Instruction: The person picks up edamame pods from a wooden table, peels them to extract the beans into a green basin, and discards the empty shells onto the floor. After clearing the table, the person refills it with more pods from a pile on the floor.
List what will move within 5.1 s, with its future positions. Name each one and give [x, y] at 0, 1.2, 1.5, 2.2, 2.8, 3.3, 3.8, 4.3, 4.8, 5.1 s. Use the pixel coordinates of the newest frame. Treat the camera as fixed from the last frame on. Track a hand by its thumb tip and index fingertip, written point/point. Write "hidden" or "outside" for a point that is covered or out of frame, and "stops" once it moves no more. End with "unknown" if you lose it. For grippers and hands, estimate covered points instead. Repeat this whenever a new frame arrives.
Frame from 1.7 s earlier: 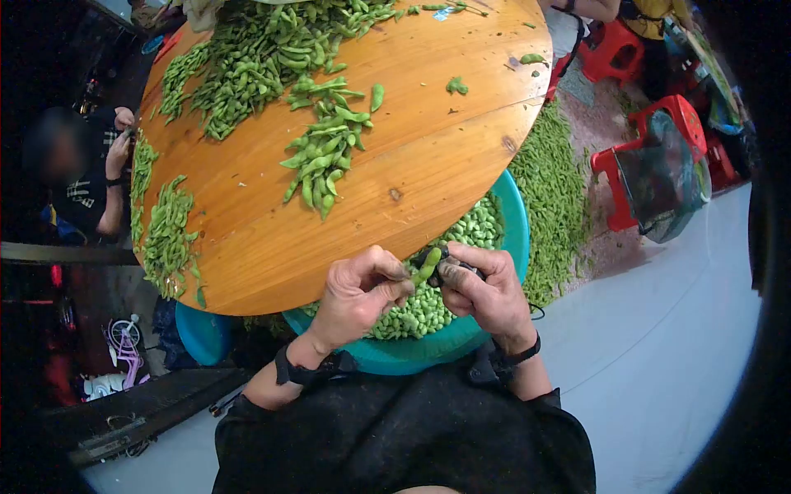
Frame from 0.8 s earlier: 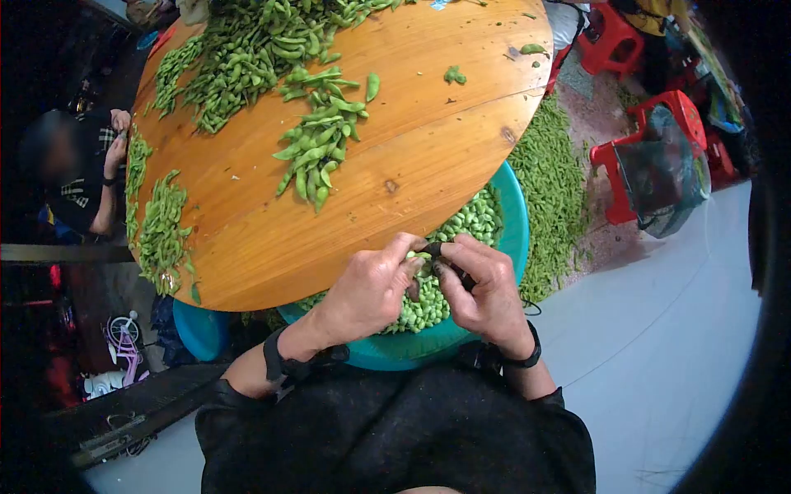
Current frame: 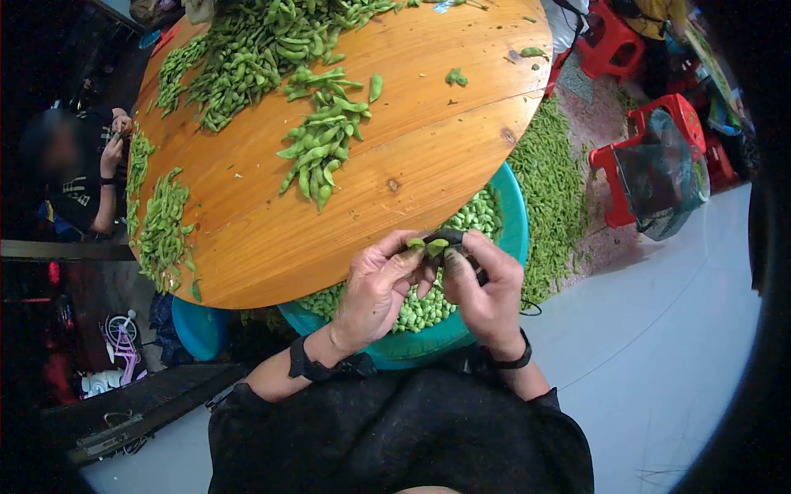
small black peeling tool: [465, 262] [582, 239] [521, 241] [458, 253] [453, 256] [445, 268] [447, 268] [610, 242] [485, 259] [440, 261]
green edamame pod: [376, 88] [382, 83] [459, 161] [424, 254] [414, 240] [406, 244] [405, 252] hidden hidden hidden
green edamame pod: [324, 195] [324, 195] [324, 195] [324, 195] [324, 195] [324, 195] [324, 195] [336, 205] [349, 216] [406, 249]
left hand: [412, 252]/[432, 238] [372, 87]/[366, 82] [435, 168]/[433, 160] [417, 258]/[416, 261] [415, 240]/[417, 246] [404, 248]/[426, 238] [386, 258]/[409, 240] [341, 220]/[339, 204] [341, 219]/[338, 211] [400, 254]/[397, 252]
right hand: [449, 263]/[445, 248] [580, 235]/[581, 214] [513, 235]/[505, 213] [445, 254]/[428, 241] [440, 256]/[432, 239] [431, 262]/[431, 244] [435, 265]/[433, 244] [606, 236]/[611, 219] [480, 253]/[470, 235] [425, 262]/[409, 240]

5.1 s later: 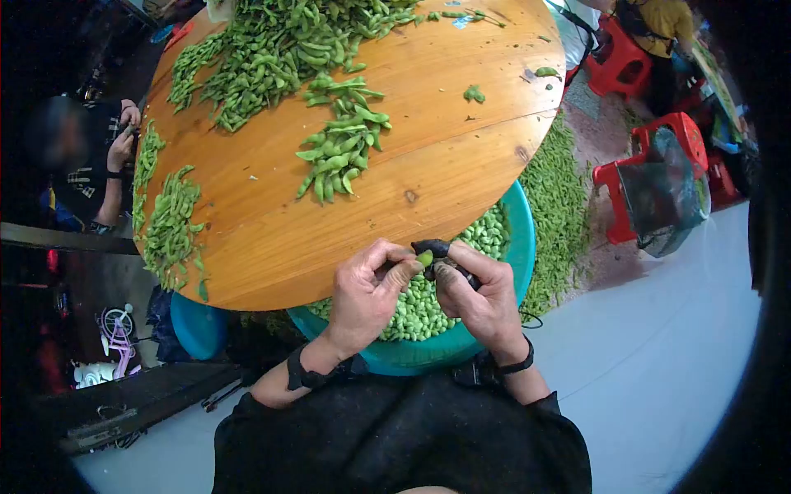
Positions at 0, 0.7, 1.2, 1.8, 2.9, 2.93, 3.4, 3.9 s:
small black peeling tool: [455, 272] [465, 277] [447, 294] [600, 255] [458, 282] [458, 282] [461, 294] [465, 290]
green edamame pod: [423, 259] [433, 269] [420, 281] [586, 232] hidden hidden hidden hidden
left hand: [416, 263]/[412, 262] [430, 268]/[429, 275] [425, 283]/[426, 269] [357, 207]/[350, 190] [424, 290]/[414, 275] [423, 290]/[414, 275] [420, 294]/[420, 290] [426, 286]/[427, 282]
right hand: [440, 272]/[426, 251] [446, 278]/[432, 263] [439, 290]/[437, 276] [595, 252]/[599, 237] [446, 282]/[438, 291] [445, 282]/[437, 291] [445, 293]/[442, 286] [450, 294]/[442, 280]

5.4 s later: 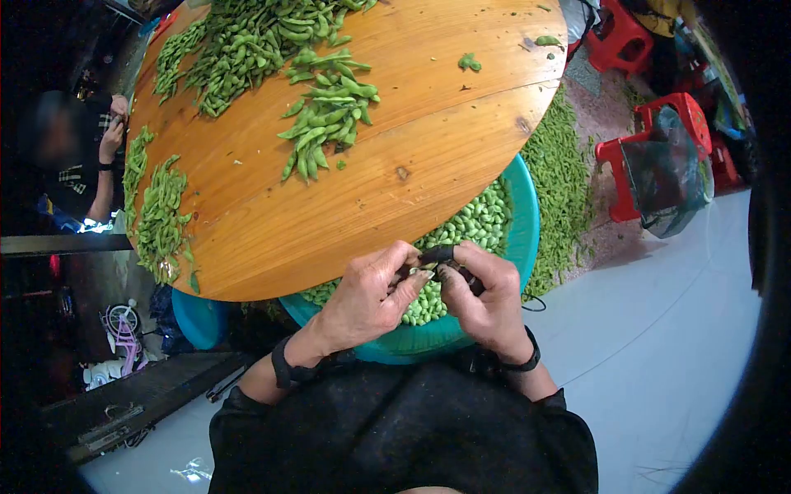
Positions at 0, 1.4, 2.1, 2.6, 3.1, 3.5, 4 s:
small black peeling tool: [461, 275] [456, 264] [618, 234] [582, 232] [488, 252] [434, 258] [446, 269]
green edamame pod: hidden hidden hidden hidden [317, 207] [397, 245] [402, 279]
left hand: [424, 269]/[416, 267] [418, 281]/[419, 271] [345, 238]/[345, 226] [301, 165]/[286, 166] [320, 205]/[317, 192] [389, 260]/[389, 246] [388, 289]/[400, 281]
right hand: [444, 275]/[444, 266] [431, 274]/[432, 235] [610, 226]/[618, 212] [579, 227]/[581, 207] [477, 250]/[468, 226] [417, 259]/[399, 234] [423, 271]/[403, 269]

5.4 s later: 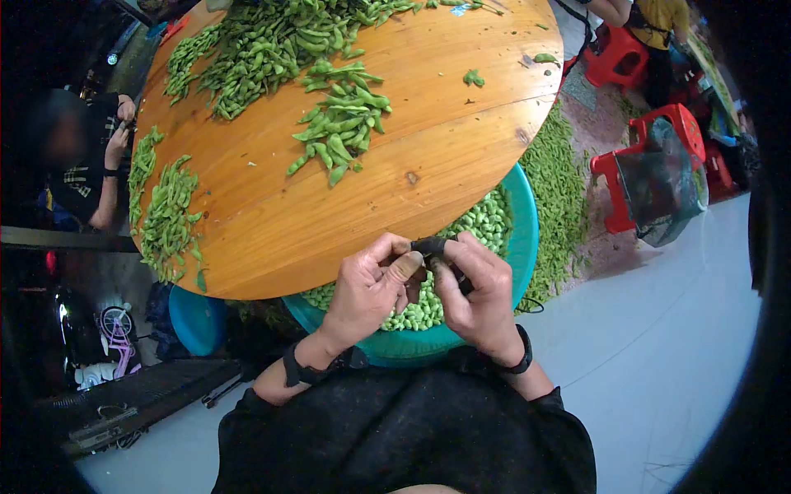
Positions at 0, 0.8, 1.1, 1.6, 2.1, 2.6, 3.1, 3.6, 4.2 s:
small black peeling tool: [454, 274] [467, 245] [463, 236] [446, 243] [459, 207] [469, 228] [465, 194] [461, 191] [454, 201]
green edamame pod: [421, 259] [425, 248] [424, 233] [423, 224] [422, 215] [443, 219] [428, 178] [426, 195] [424, 193]
left hand: [418, 257]/[416, 261] [420, 250]/[425, 247] [419, 235]/[420, 234] [406, 211]/[416, 219] [407, 243]/[415, 240] [439, 216]/[442, 209] [414, 182]/[423, 185] [412, 196]/[415, 200] [422, 201]/[413, 193]
right hand: [440, 269]/[435, 252] [440, 244]/[435, 224] [436, 236]/[431, 213] [427, 222]/[417, 195] [437, 215]/[426, 194] [450, 232]/[444, 165] [450, 192]/[439, 181] [445, 193]/[428, 190] [443, 198]/[435, 187]

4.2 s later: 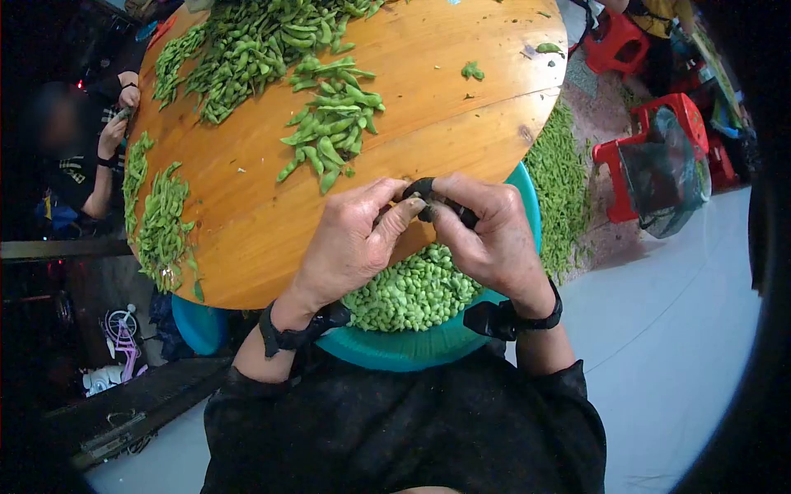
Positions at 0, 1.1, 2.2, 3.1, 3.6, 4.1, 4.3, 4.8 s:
small black peeling tool: [451, 211] [607, 235] [479, 251] [476, 269] [492, 272] [579, 263] [586, 265] [577, 263]
green edamame pod: [328, 180] [333, 176] [444, 237] [435, 254] [461, 251] [556, 244] [565, 247] [557, 245]
left hand: [418, 210]/[409, 200] [330, 177]/[319, 177] [431, 245]/[432, 231] [434, 264]/[430, 241] [450, 266]/[467, 233] [422, 283]/[426, 278] [426, 291]/[430, 283] [426, 292]/[438, 283]
right hand: [439, 208]/[431, 196] [606, 230]/[612, 212] [461, 250]/[445, 231] [454, 272]/[453, 268] [482, 266]/[482, 255] [567, 255]/[567, 248] [573, 257]/[573, 251] [566, 254]/[566, 247]

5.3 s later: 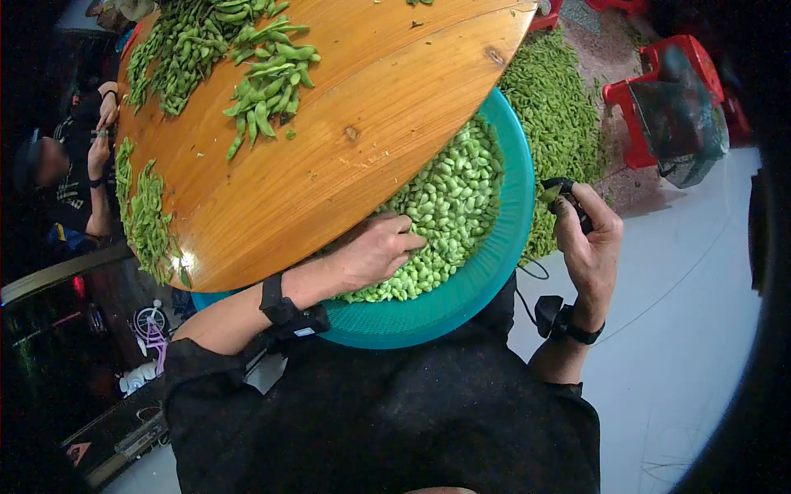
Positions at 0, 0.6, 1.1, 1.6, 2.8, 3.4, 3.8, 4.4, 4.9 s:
small black peeling tool: [576, 214] [588, 210] [610, 195] [594, 188] [591, 192] [552, 169] [350, 205] [357, 207] [370, 196]
green edamame pod: [234, 147] [234, 147] [234, 147] [234, 147] [234, 147] [268, 180] [313, 190] [335, 206] [343, 192]
left hand: [405, 256]/[417, 246] [393, 258]/[397, 250] [236, 188]/[239, 179] [400, 298]/[415, 289] [303, 331]/[300, 318] [248, 187]/[242, 171] [293, 206]/[296, 188] [324, 220]/[300, 195] [327, 208]/[323, 190]
right hand: [561, 206]/[563, 200] [573, 200]/[571, 194] [604, 187]/[605, 169] [589, 183]/[591, 165] [586, 186]/[584, 170] [539, 164]/[521, 142] [337, 202]/[315, 182] [335, 210]/[320, 205] [344, 196]/[333, 191]

